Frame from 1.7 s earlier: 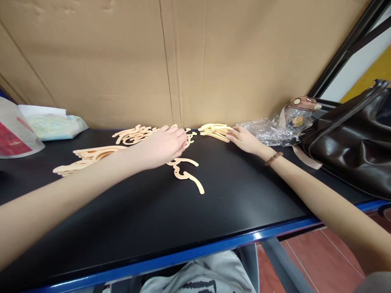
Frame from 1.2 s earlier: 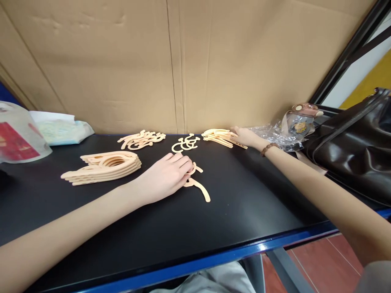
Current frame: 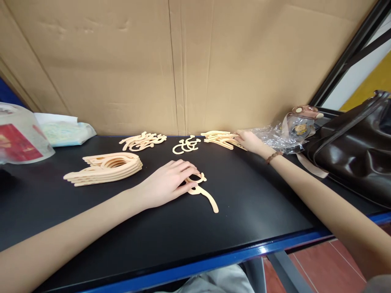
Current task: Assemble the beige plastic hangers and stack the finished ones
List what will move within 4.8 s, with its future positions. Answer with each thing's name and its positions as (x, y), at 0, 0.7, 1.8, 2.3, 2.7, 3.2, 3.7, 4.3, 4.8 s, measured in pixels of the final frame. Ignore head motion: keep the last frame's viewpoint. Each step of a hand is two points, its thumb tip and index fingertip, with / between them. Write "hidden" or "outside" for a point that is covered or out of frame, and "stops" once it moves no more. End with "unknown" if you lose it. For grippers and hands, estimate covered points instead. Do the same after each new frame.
beige plastic hanger hook: (195, 179) (197, 182) (191, 186) (191, 186) (191, 186) (191, 186) (189, 179) (188, 169) (203, 154)
beige curved hanger arm: hidden (224, 132) (177, 167) (165, 169) (163, 164) (166, 163) (167, 164) (168, 165) (182, 174)
beige curved hanger arm: hidden (229, 136) (199, 156) (201, 159) (200, 160) (201, 160) (193, 158) stops
left hand: (197, 183)/(201, 178) (199, 183)/(202, 181) (177, 145)/(179, 154) (176, 150)/(181, 158) (171, 148)/(175, 157) (174, 151)/(178, 161) (175, 157)/(179, 162) (176, 148)/(179, 161) (195, 174)/(187, 181)
right hand: (236, 136)/(233, 138) (230, 136)/(229, 136) (199, 163)/(198, 161) (207, 162)/(207, 160) (206, 165)/(206, 163) (206, 163)/(207, 161) (194, 187)/(188, 187) (200, 168)/(198, 171) (204, 157)/(203, 155)

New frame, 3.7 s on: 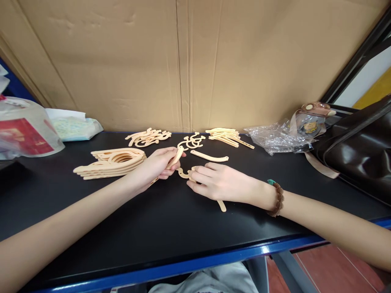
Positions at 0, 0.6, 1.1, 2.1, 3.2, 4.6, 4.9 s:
beige plastic hanger hook: (195, 175) (193, 166) (209, 150) (206, 153) (205, 155) stops
beige curved hanger arm: (173, 160) (173, 161) (187, 170) (179, 172) (172, 171) (161, 167) (161, 167)
left hand: (180, 153)/(184, 158) (181, 144)/(184, 158) (200, 171)/(192, 178) (201, 174)/(191, 183) (202, 179)/(185, 183) (195, 175)/(175, 180) (194, 173)/(174, 179)
right hand: (200, 183)/(193, 183) (206, 164)/(204, 168) (210, 154)/(209, 152) (206, 158)/(200, 157) (203, 162)/(207, 169) (200, 166)/(206, 173) (201, 165)/(207, 172)

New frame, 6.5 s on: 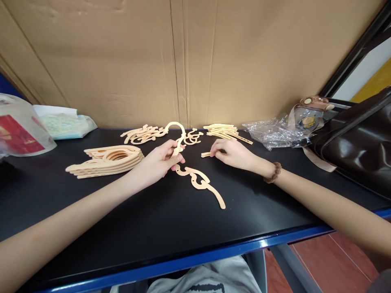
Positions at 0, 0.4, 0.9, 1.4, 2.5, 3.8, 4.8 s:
beige plastic hanger hook: (179, 128) (180, 128) (193, 134) (195, 138) (191, 139) (233, 117) (242, 127)
beige curved hanger arm: (174, 155) (173, 160) (174, 168) (172, 171) (172, 171) (202, 155) (206, 144)
beige curved hanger arm: (210, 154) (207, 152) (202, 157) (201, 160) (206, 160) (251, 164) (256, 162)
left hand: (186, 156)/(184, 152) (188, 150)/(187, 156) (193, 153)/(198, 155) (195, 159)/(200, 155) (194, 165)/(192, 161) (191, 160)/(196, 155) unknown
right hand: (217, 152)/(213, 158) (207, 153)/(205, 153) (203, 158)/(195, 157) (203, 160)/(197, 161) (199, 163)/(199, 163) (198, 165)/(193, 148) (207, 148)/(210, 150)

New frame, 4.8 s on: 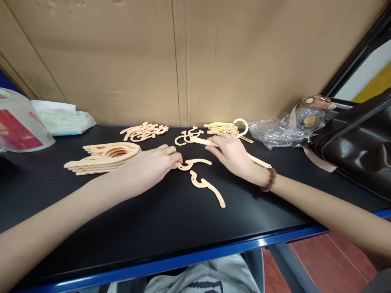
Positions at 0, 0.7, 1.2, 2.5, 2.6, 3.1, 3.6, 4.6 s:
beige plastic hanger hook: (243, 125) (241, 124) (241, 124) (230, 127) (228, 129) (219, 136) (228, 131) hidden
beige curved hanger arm: (206, 142) (205, 144) (204, 145) (200, 156) (200, 157) (198, 161) (196, 158) (190, 157)
beige curved hanger arm: (257, 161) (257, 161) (256, 161) (247, 158) (249, 158) (249, 155) (247, 159) (216, 144)
beige plastic hanger clip: hidden (182, 156) (175, 141) (179, 161) (179, 162) (178, 161) (177, 161) (176, 153)
right hand: (207, 146)/(210, 148) (206, 147)/(210, 151) (205, 148)/(209, 152) (200, 162)/(202, 160) (200, 162)/(202, 161) (199, 164)/(201, 164) (199, 163)/(203, 162) (208, 151)/(209, 146)

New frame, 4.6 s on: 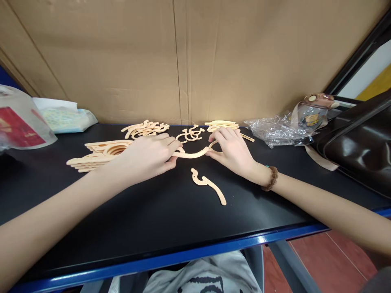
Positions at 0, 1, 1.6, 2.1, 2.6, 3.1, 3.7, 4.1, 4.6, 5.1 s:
beige plastic hanger hook: hidden (191, 145) (192, 155) (194, 161) (181, 162) (167, 162) (174, 153) (174, 155) (177, 156) (175, 159)
beige curved hanger arm: (191, 155) (186, 158) (183, 164) (186, 169) (170, 170) (151, 171) (162, 160) (160, 162) (158, 164) (159, 166)
beige curved hanger arm: (217, 142) (234, 150) (212, 161) (214, 162) (202, 186) (202, 181) (208, 175) (209, 183) (212, 185) (209, 183)
beige plastic hanger clip: (177, 151) hidden hidden hidden hidden (154, 158) (166, 146) (164, 148) (162, 152) (164, 154)
beige plastic hanger clip: (211, 183) (211, 183) (211, 185) (245, 164) (249, 161) (235, 161) (236, 171) (238, 178) (239, 181) (239, 171)
left hand: (174, 155)/(178, 151) (167, 151)/(186, 141) (160, 158)/(188, 154) (182, 164)/(201, 158) (204, 176)/(201, 174) (210, 182)/(209, 180) (225, 179)/(209, 180) (226, 187)/(213, 188) (229, 192)/(217, 192) (226, 186)/(221, 179)
right hand: (209, 149)/(209, 144) (206, 160)/(194, 154) (203, 189)/(210, 178) (250, 157)/(246, 163) (248, 170)/(242, 164) (232, 165)/(231, 165) (228, 175)/(226, 174) (228, 184)/(227, 182) (230, 190)/(229, 187) (240, 193)/(227, 184)

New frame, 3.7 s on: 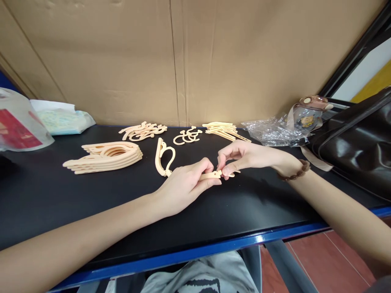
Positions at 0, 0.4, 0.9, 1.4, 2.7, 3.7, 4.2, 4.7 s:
beige plastic hanger hook: (170, 155) (171, 156) (174, 157) (172, 160) (202, 166) (218, 176) (216, 174) (215, 175)
beige curved hanger arm: (158, 161) (157, 164) (155, 166) (155, 167) (171, 164) (223, 168) stops
beige curved hanger arm: (203, 177) (205, 184) (208, 186) (205, 184) (215, 180) (227, 186) (225, 186) (224, 185)
beige plastic hanger clip: (162, 148) (161, 150) (158, 153) (161, 155) hidden (209, 170) stops
beige plastic hanger clip: (231, 173) (234, 179) (235, 182) (234, 172) (225, 169) (211, 181) stops
left hand: (220, 180)/(204, 181) (222, 188)/(208, 189) (224, 193)/(213, 193) (221, 187)/(217, 180) (213, 176)/(213, 153) (217, 189)/(216, 170) (219, 192)/(215, 166) (219, 192)/(214, 167)
right hand: (224, 176)/(221, 175) (223, 185)/(223, 183) (225, 191)/(225, 188) (235, 193)/(223, 185) (223, 177)/(217, 179) (214, 175)/(210, 161) (214, 168)/(209, 155) (212, 171)/(206, 156)

